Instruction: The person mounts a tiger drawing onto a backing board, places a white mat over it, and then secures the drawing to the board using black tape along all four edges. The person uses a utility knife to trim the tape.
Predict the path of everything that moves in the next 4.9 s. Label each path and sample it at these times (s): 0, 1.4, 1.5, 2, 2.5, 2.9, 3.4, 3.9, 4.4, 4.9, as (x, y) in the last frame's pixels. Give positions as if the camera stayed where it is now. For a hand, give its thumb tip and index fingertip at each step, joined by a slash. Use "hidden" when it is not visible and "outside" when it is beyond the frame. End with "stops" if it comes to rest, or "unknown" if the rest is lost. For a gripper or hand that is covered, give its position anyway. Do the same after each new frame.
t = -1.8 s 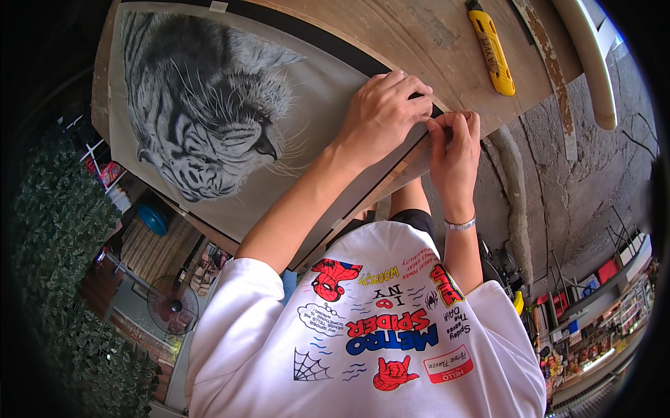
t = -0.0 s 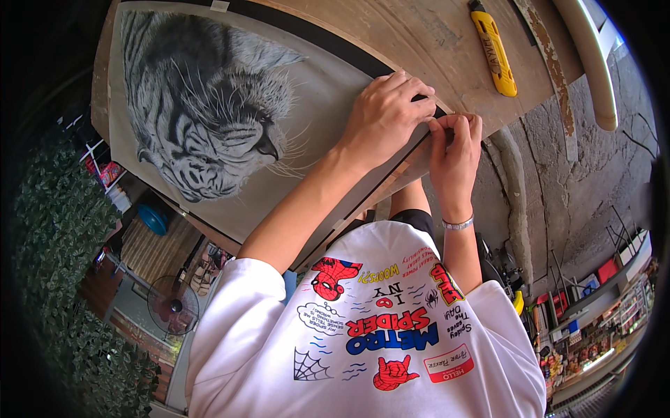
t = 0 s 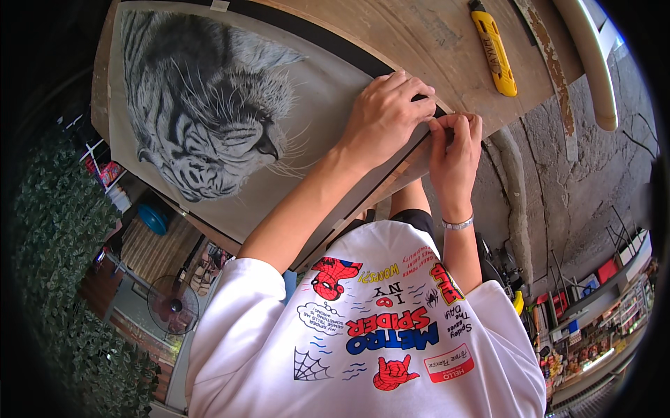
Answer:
left hand: (427, 112)/(424, 110) (435, 108)/(439, 87) (434, 101)/(438, 80) (425, 94)/(432, 64) (321, 83)/(273, 71) (354, 114)/(329, 86) (364, 93)/(334, 65) (382, 125)/(360, 100) (310, 100)/(286, 76) (326, 83)/(312, 54)
right hand: (435, 123)/(445, 125) (437, 119)/(464, 115) (435, 116)/(462, 104) (431, 101)/(462, 85) (459, 111)/(473, 89) (437, 86)/(447, 77) (327, 44)/(336, 36) (312, 31)/(322, 26) (318, 30)/(328, 24) (315, 27)/(330, 21)

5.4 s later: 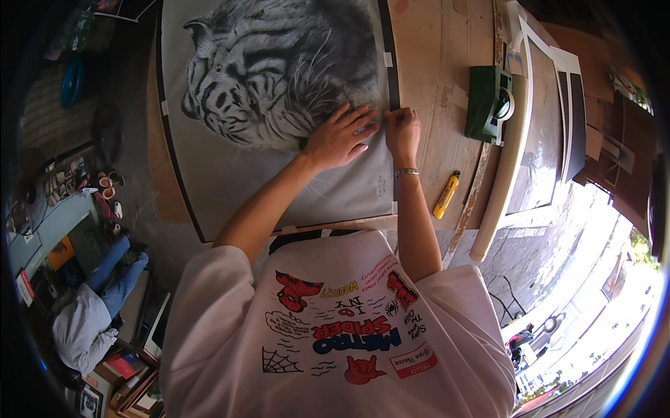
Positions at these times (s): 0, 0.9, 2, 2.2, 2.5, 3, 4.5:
tiger drawing on backing board: (275, 92) (277, 94) (254, 129) (249, 135) (247, 141) (249, 139) (271, 123)
left hand: (364, 147)/(377, 127) (311, 219)/(314, 220) (236, 244)/(244, 242) (219, 242)/(229, 241) (211, 245)/(219, 246) (193, 248)/(202, 248) (206, 178)/(196, 158)
right hand: (387, 113)/(393, 117) (398, 130)/(407, 129) (332, 207)/(331, 205) (373, 143)/(374, 141) (410, 95)/(423, 88) (420, 100)/(421, 115) (393, 241)/(395, 245)

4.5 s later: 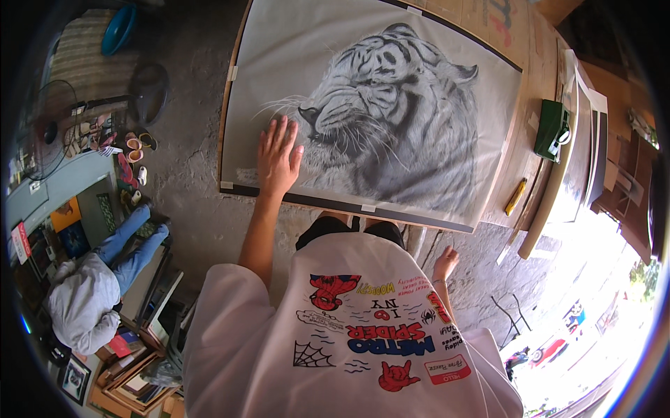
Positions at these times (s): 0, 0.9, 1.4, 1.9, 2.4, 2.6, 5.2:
left hand: (301, 146)/(295, 122) (285, 144)/(274, 120) (309, 120)/(304, 97) (245, 139)/(233, 121) (235, 206)/(235, 206) (315, 233)/(318, 239) (351, 276)/(348, 271)
right hand: (448, 245)/(446, 249) (408, 236)/(404, 239) (406, 237)/(403, 240) (405, 233)/(403, 235) (418, 215)/(416, 217) (424, 219)/(422, 220) outside

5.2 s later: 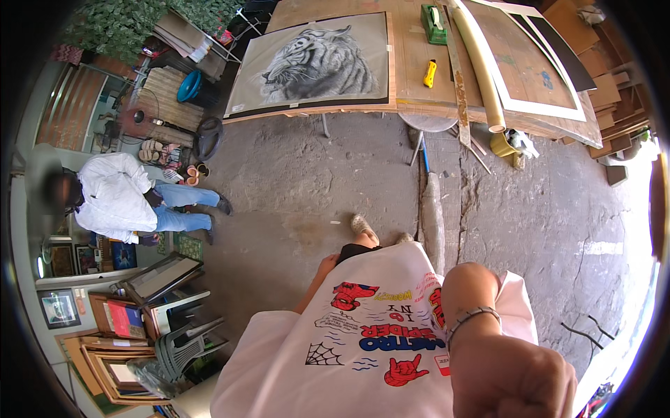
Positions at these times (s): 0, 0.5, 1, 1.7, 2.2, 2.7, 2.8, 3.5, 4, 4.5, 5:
left hand: (341, 251)/(341, 253) (336, 248)/(338, 253) (332, 226)/(333, 232) (315, 210)/(315, 211) (294, 212)/(299, 218) (307, 214)/(310, 216) (304, 211)/(306, 213) (278, 174)/(282, 181) (274, 163)/(278, 171) (273, 162)/(277, 168) (266, 155)/(269, 161)

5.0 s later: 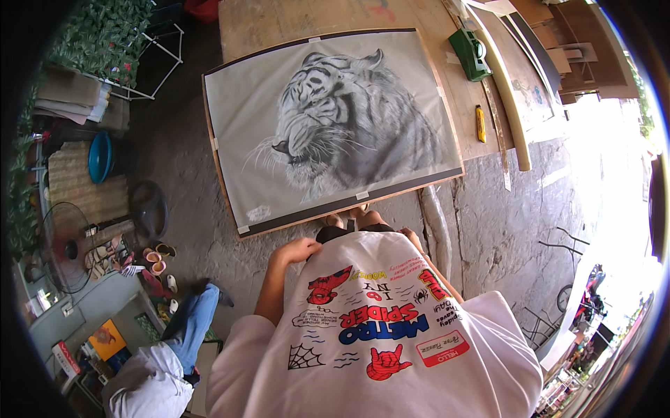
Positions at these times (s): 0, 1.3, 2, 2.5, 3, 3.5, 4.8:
small piece of masking tape: hidden hidden hidden (477, 77) (469, 121) (453, 174) (448, 169)
left hand: (319, 248)/(316, 248) (331, 168)/(335, 145) (383, 159)/(390, 138) (384, 159)/(393, 140) (397, 163)/(407, 144) (435, 174)/(446, 161) (438, 172)/(449, 162)

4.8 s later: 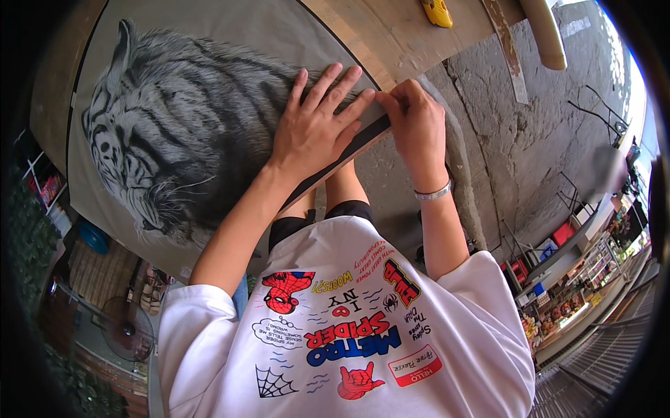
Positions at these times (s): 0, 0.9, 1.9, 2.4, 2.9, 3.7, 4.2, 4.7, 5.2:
left hand: (357, 123)/(373, 93) (373, 109)/(390, 90) (383, 107)/(390, 97) (381, 98)/(387, 91) (387, 97)/(382, 98) (386, 96)/(383, 96) (385, 97)/(381, 97) (384, 95)/(385, 94) (379, 93)/(386, 66)
right hand: (381, 96)/(399, 101) (387, 120)/(406, 108) (385, 114)/(392, 110) (385, 109)/(395, 111) (387, 109)/(395, 111) (387, 108)/(396, 111) (386, 108)/(395, 112) (385, 108)/(394, 113) (387, 113)/(411, 125)

